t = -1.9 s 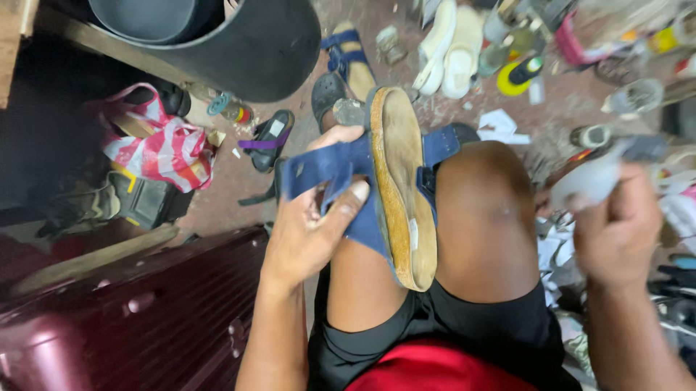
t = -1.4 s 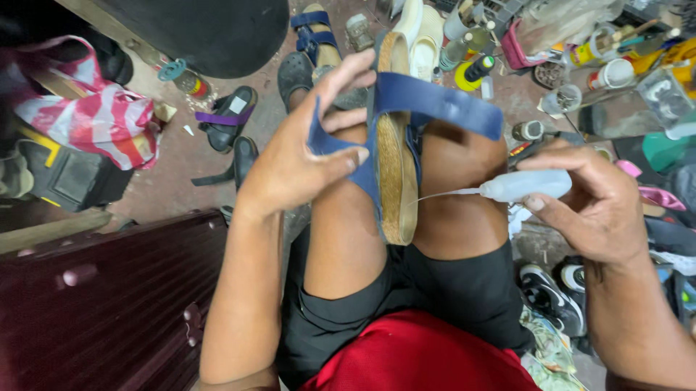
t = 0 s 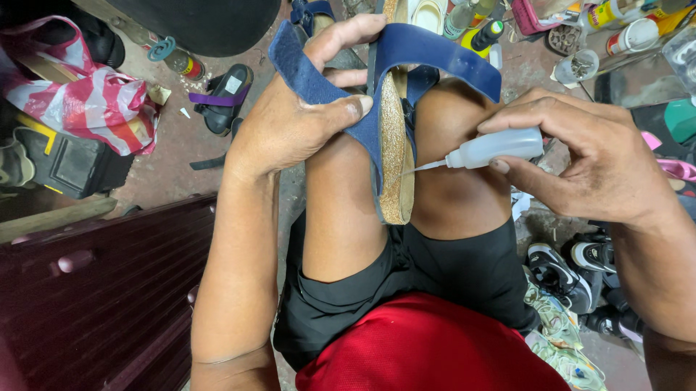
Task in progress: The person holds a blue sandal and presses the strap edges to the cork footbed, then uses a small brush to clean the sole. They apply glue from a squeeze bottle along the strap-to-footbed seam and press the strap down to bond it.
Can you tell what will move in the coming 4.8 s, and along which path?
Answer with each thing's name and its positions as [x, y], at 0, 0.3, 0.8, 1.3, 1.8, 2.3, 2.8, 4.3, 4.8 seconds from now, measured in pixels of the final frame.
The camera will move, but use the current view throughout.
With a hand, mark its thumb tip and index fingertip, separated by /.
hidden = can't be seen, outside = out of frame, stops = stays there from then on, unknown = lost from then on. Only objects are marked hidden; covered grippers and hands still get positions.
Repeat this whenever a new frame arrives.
blue sandal with cork footbed: [391, 114] [396, 110] [393, 110] [392, 109] [397, 109] [397, 108] [395, 109] [400, 125] [393, 118]
translucent glue squeeze bottle: [496, 148] [500, 142] [504, 129] [514, 102] [511, 133] [504, 135] [518, 105] [543, 138] [521, 143]
left hand: [357, 111]/[375, 32] [359, 109]/[378, 30] [355, 113]/[376, 35] [357, 123]/[376, 40] [363, 114]/[377, 38] [365, 113]/[380, 40] [352, 121]/[374, 38] [373, 111]/[423, 7] [354, 63]/[367, 33]
right hand: [496, 165]/[486, 127] [499, 160]/[489, 120] [505, 143]/[497, 101] [518, 114]/[513, 75] [511, 148]/[504, 110] [498, 150]/[489, 110] [515, 116]/[512, 76] [541, 146]/[551, 120] [512, 147]/[533, 116]

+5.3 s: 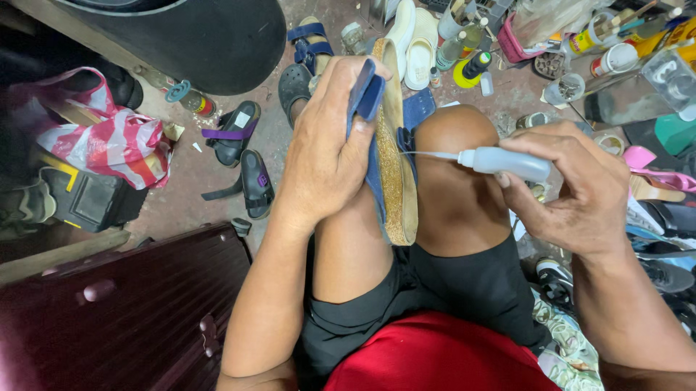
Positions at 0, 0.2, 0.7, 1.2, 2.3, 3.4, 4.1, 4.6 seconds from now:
blue sandal with cork footbed: [389, 143] [395, 132] [395, 129] [392, 131] [377, 149] [382, 154] [382, 152] [373, 145]
translucent glue squeeze bottle: [505, 163] [514, 156] [519, 149] [521, 141] [492, 114] [481, 82] [489, 83] [572, 68]
left hand: [370, 108]/[377, 74] [374, 104]/[383, 65] [376, 101]/[385, 63] [378, 98]/[382, 64] [350, 109]/[363, 71] [324, 99]/[353, 77] [322, 99]/[351, 76] [280, 103]/[304, 84]
right hand: [506, 163]/[516, 134] [512, 164]/[519, 133] [517, 157]/[524, 123] [519, 148]/[523, 115] [492, 121]/[494, 90] [480, 93]/[487, 57] [487, 90]/[499, 59] [572, 79]/[575, 56]

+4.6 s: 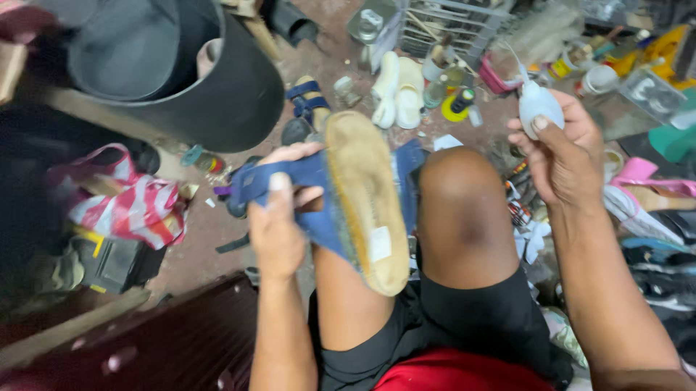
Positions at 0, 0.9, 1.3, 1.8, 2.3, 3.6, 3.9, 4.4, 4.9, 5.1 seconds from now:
blue sandal with cork footbed: [362, 201] [356, 192] [366, 174] [393, 192] [391, 138] [387, 143] [386, 145] [375, 161] [377, 165] [370, 163]
translucent glue squeeze bottle: [539, 109] [490, 139] [487, 146] stops
left hand: [276, 176]/[297, 155] [254, 184]/[270, 178] [266, 163]/[289, 156] [239, 186]/[274, 146] [340, 203]/[360, 147] [384, 203]/[386, 157] [372, 190]/[390, 161] [361, 197]/[372, 149] [392, 233]/[378, 165] [364, 204]/[368, 154]
right hand: [540, 119]/[540, 97] [483, 131]/[510, 123] [484, 138]/[485, 144] [454, 261]/[448, 212] [421, 199]/[393, 187] [402, 215]/[383, 189] [402, 218]/[388, 194] [402, 235]/[377, 215] [401, 239]/[379, 210] [402, 232]/[378, 206]

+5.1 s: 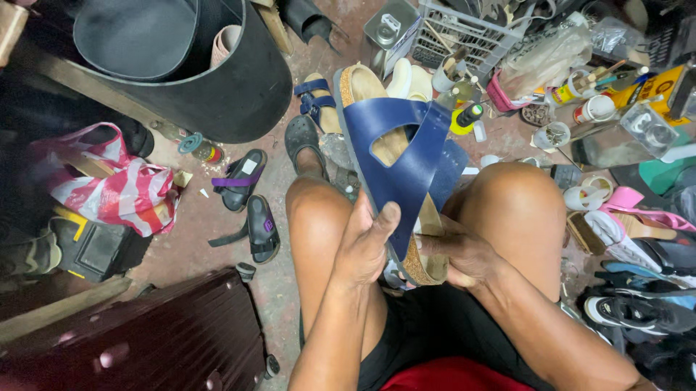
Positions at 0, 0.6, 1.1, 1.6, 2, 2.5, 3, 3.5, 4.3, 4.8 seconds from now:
blue sandal with cork footbed: [396, 172] [399, 182] [396, 196] [395, 211] [389, 210] [392, 219] [386, 217] [387, 205] [405, 185] [451, 166]
left hand: [396, 214]/[394, 163] [368, 186]/[389, 155] [356, 183]/[361, 144] [324, 177]/[336, 143] [332, 183]/[341, 144] [359, 249]/[355, 164] [297, 177]/[343, 152] [356, 196]/[344, 148] [388, 197]/[361, 139] [472, 274]/[405, 160]
right hand: [421, 244]/[394, 214] [418, 257]/[396, 223] [427, 264]/[398, 236] [431, 275]/[399, 249] [425, 274]/[400, 243] [428, 282]/[397, 244] [422, 279]/[396, 252] [428, 273]/[396, 247] [437, 249]/[405, 234] [479, 227]/[435, 208]

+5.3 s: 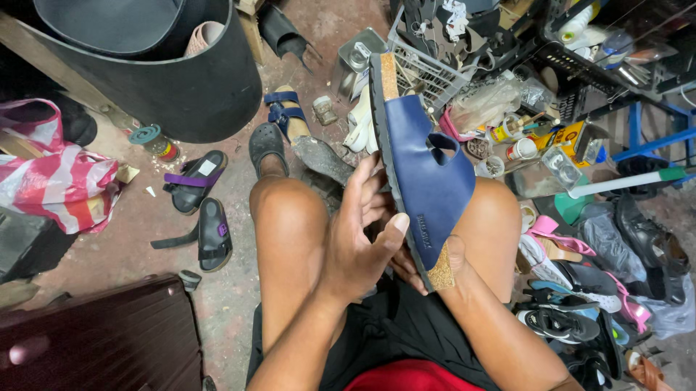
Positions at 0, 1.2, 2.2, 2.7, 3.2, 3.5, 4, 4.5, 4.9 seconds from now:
blue sandal with cork footbed: [420, 172] hidden [370, 127] [377, 172] [353, 237] [359, 254] [372, 256] [388, 243] [390, 237]
right hand: [433, 242]/[394, 234] [488, 251]/[482, 247] [498, 212]/[495, 198] [461, 169]/[460, 169] [392, 211]/[388, 199] [400, 220]/[394, 210] [399, 271]/[401, 228] [390, 324]/[386, 310] [420, 297]/[423, 281]

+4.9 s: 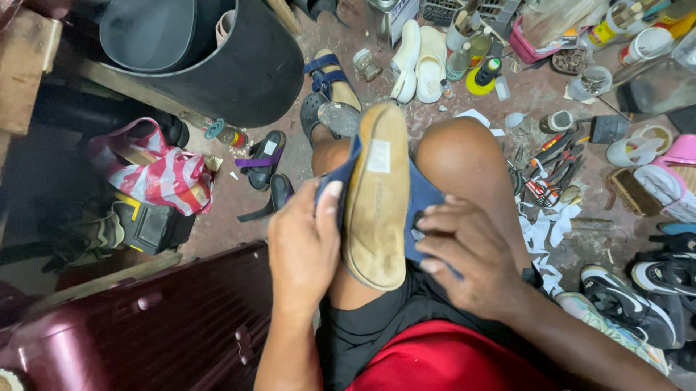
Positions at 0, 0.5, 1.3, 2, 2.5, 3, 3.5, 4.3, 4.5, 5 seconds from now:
blue sandal with cork footbed: [377, 198] [352, 174] [340, 158] [354, 165] [365, 156] [364, 155] [365, 143] [362, 143] [357, 151] [365, 140]
translucent glue squeeze bottle: [513, 119] [513, 119] [513, 119] [513, 119] [514, 117] [529, 93] [490, 85] [464, 87] [456, 95] [461, 85]
left hand: [328, 183]/[327, 183] [290, 181]/[302, 179] [305, 187]/[302, 172] [319, 190]/[318, 181] [328, 195]/[314, 188] [322, 202]/[326, 187] [326, 173]/[336, 156] [332, 172]/[339, 152] [329, 179]/[335, 157] [334, 170]/[341, 151]
right hand: [421, 257]/[420, 241] [443, 166]/[452, 156] [410, 209]/[418, 165] [516, 123]/[524, 121] [503, 105]/[522, 103] [519, 82]/[527, 79] [482, 89]/[487, 54] [464, 92]/[437, 69] [463, 98]/[432, 76] [472, 81]/[438, 66]

